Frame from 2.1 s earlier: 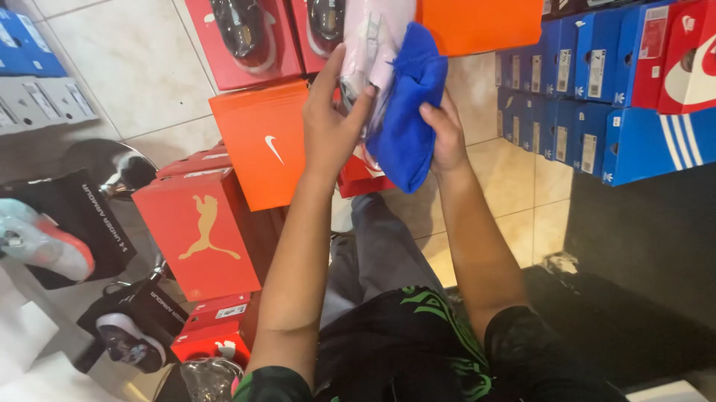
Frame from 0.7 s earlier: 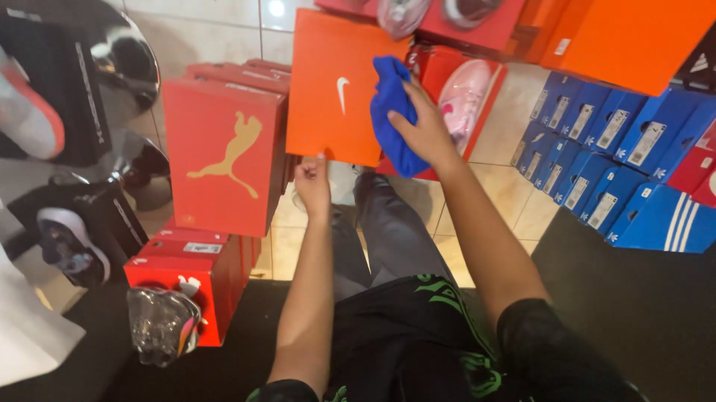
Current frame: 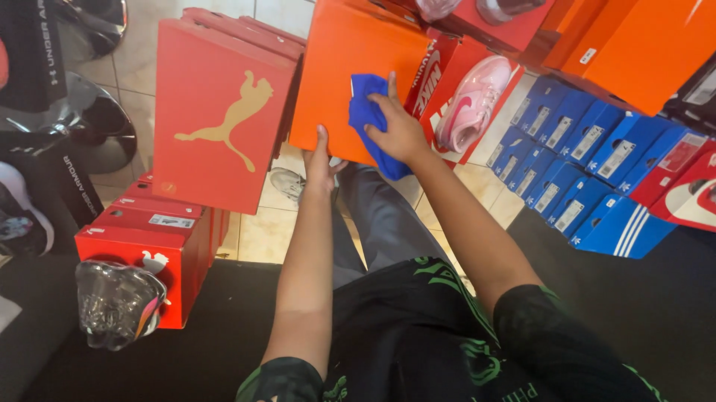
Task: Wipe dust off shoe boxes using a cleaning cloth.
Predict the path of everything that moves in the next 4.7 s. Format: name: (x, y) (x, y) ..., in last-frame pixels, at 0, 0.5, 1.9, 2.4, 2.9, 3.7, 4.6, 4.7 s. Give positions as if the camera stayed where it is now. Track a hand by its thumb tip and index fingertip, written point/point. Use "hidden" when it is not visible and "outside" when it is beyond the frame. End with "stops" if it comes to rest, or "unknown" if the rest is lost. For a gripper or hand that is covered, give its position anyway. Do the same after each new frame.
blue cleaning cloth: (374, 123) (384, 122) outside (303, 141) (171, 175) (161, 176) (141, 140) (134, 197)
orange Nike shoe box: (356, 84) (354, 89) (570, 42) (245, 196) (158, 204) (139, 191) (145, 189) (126, 191)
left hand: (319, 124)/(315, 125) (323, 129)/(297, 133) (499, 125)/(450, 121) (233, 233)/(239, 224) (148, 229)/(162, 212) (142, 231)/(138, 220) (137, 228)/(134, 215) (120, 248)/(130, 215)
right hand: (367, 129)/(369, 99) (379, 122)/(391, 92) outside (287, 148)/(267, 125) (137, 191)/(119, 166) (165, 199)/(129, 193) (134, 173)/(83, 153) (119, 215)/(83, 196)

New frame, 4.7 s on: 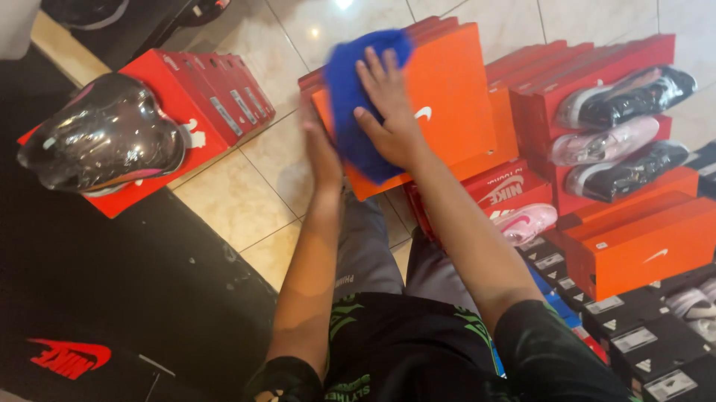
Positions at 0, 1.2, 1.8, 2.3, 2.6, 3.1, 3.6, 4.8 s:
blue cleaning cloth: (360, 103) (359, 109) (306, 125) (343, 174) (340, 169) (409, 109) (389, 143) (422, 83)
orange Nike shoe box: (405, 112) (404, 120) (394, 125) (397, 118) (399, 120) (413, 126) (402, 119) (386, 113)
left hand: (305, 125)/(304, 93) (389, 53)/(387, 70) (317, 95)/(329, 93) (334, 180)/(325, 164) (320, 173)/(315, 155) (346, 141)/(328, 119) (337, 155)/(334, 137) (334, 140)/(323, 124)
right hand: (355, 108)/(359, 63) (409, 100)/(424, 88) (406, 105)/(424, 90) (414, 99)/(425, 84) (417, 99)/(427, 83) (518, 104)/(529, 77) (373, 171)/(359, 138) (388, 99)/(409, 50)

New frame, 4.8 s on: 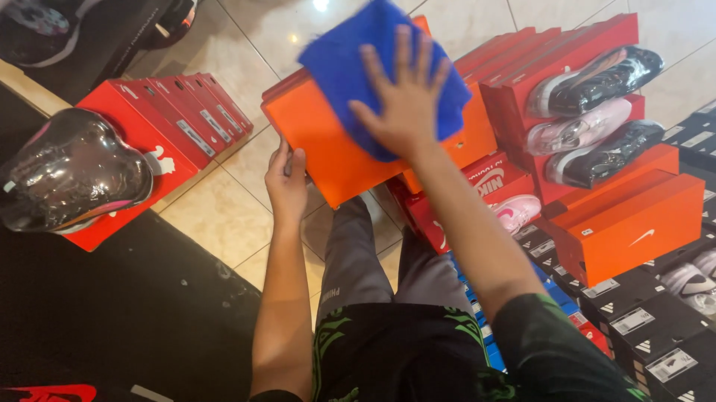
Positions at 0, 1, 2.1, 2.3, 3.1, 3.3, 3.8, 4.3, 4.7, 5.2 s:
blue cleaning cloth: (383, 80) (402, 74) (443, 124) (391, 148) (412, 120) (412, 128) (418, 143) (370, 238) (399, 236) (365, 223)
orange Nike shoe box: (352, 114) (346, 117) (357, 101) (362, 97) (352, 93) (364, 95) (382, 102) (385, 102) (430, 172) (418, 161)
left hand: (297, 149)/(287, 131) (299, 138)/(257, 127) (308, 123)/(266, 113) (311, 118)/(272, 108) (305, 103)/(263, 94) (313, 106)/(270, 94) (330, 124)/(277, 92) (333, 131)/(275, 99) (416, 282)/(389, 217) (380, 217)/(344, 190)
right hand: (348, 101)/(365, 45) (391, 79)/(429, 39) (441, 124)/(446, 115) (391, 127)/(407, 141) (414, 105)/(428, 110) (414, 115)/(434, 116) (422, 125)/(434, 128) (366, 238)/(364, 215) (413, 257)/(391, 214) (399, 206)/(422, 154)

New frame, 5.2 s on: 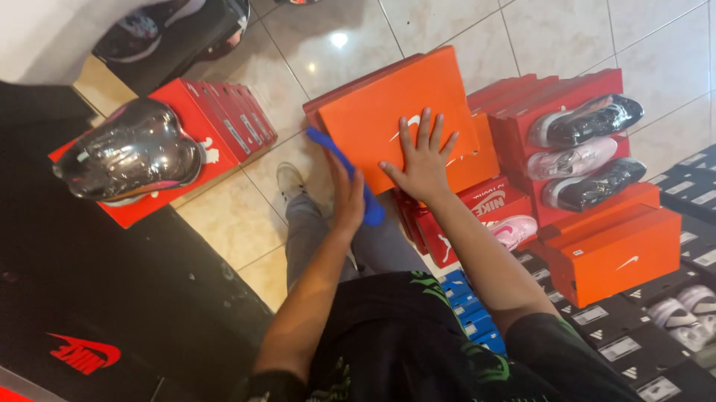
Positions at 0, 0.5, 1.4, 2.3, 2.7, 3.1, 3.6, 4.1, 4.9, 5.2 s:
blue cleaning cloth: (347, 173) (355, 192) (339, 204) (320, 216) (339, 213) (434, 280) (403, 279) (388, 291) (414, 311) (390, 249)
orange Nike shoe box: (397, 123) (398, 120) (389, 133) (409, 183) (408, 194) (400, 191) (404, 213) (402, 226) (421, 221) (418, 215)
white tissue paper: hidden hidden hidden (420, 211) (438, 240) (507, 376) (507, 376) (395, 209) (408, 223) (417, 184)
left hand: (360, 165)/(333, 145) (350, 176)/(338, 161) (339, 183)/(326, 173) (325, 222)/(322, 199) (346, 230)/(332, 197) (436, 285)/(433, 255) (404, 278)/(403, 253) (390, 291)/(388, 265) (419, 318)/(425, 282) (387, 239)/(365, 214)
right hand: (378, 163)/(401, 118) (380, 165)/(402, 119) (393, 167)/(396, 142) (493, 201)/(503, 188) (495, 229)/(484, 202) (435, 253)/(425, 259) (411, 213)/(410, 196) (404, 148)/(394, 147) (435, 217)/(434, 214) (448, 201)/(449, 177)

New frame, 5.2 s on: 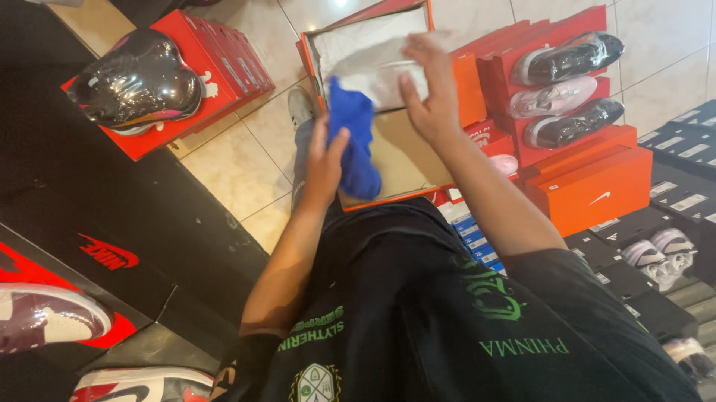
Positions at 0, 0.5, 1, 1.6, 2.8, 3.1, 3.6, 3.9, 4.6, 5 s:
blue cleaning cloth: (354, 140) (392, 107) (365, 140) (361, 169) (405, 142) (350, 157) (351, 158) (393, 139) (357, 146) (392, 129)
orange Nike shoe box: (380, 106) (375, 115) (370, 116) (371, 117) (360, 122) (363, 119) (363, 116) (357, 114) (365, 109) (356, 111)
white tissue paper: (378, 71) (350, 80) stops
left hand: (348, 124)/(331, 108) (314, 148)/(298, 139) (322, 152)/(315, 143) (319, 152)/(313, 141) (315, 151)/(309, 138) (315, 148)/(309, 136) (315, 147)/(308, 136) (310, 145)/(304, 134) (311, 140)/(305, 130) (310, 137)/(304, 125)
right hand: (402, 77)/(402, 51) (403, 143)/(397, 107) (352, 168)/(341, 148) (345, 196)/(332, 174) (389, 158)/(379, 140) (337, 184)/(325, 166) (333, 182)/(320, 162) (385, 153)/(373, 134) (342, 164)/(329, 144) (373, 141)/(368, 122)

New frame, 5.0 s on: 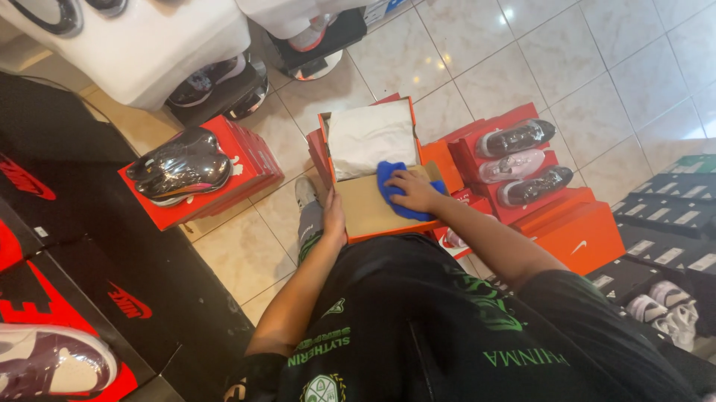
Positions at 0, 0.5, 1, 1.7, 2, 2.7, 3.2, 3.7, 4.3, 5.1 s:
blue cleaning cloth: (405, 190) (411, 193) (410, 198) (395, 191) (394, 202) (450, 176) (429, 178) (422, 216) (470, 338) outside
orange Nike shoe box: (378, 170) (380, 172) (379, 178) (382, 169) (381, 172) (381, 121) (403, 122) (419, 139) (499, 258) (571, 302)
left hand: (340, 188)/(333, 180) (339, 187)/(332, 182) (338, 192)/(331, 186) (343, 187)/(336, 179) (337, 189)/(333, 181) (339, 135)/(333, 150) (374, 123)/(359, 112) (409, 113)/(380, 103) (519, 231)/(522, 213) (578, 254)/(577, 233)
right hand: (389, 199)/(384, 184) (401, 202)/(392, 185) (404, 212)/(392, 196) (379, 204)/(370, 185) (402, 218)/(382, 207) (443, 155)/(447, 137) (432, 146)/(442, 148) (436, 186)/(442, 186) (491, 311)/(487, 294) (594, 396)/(588, 361)

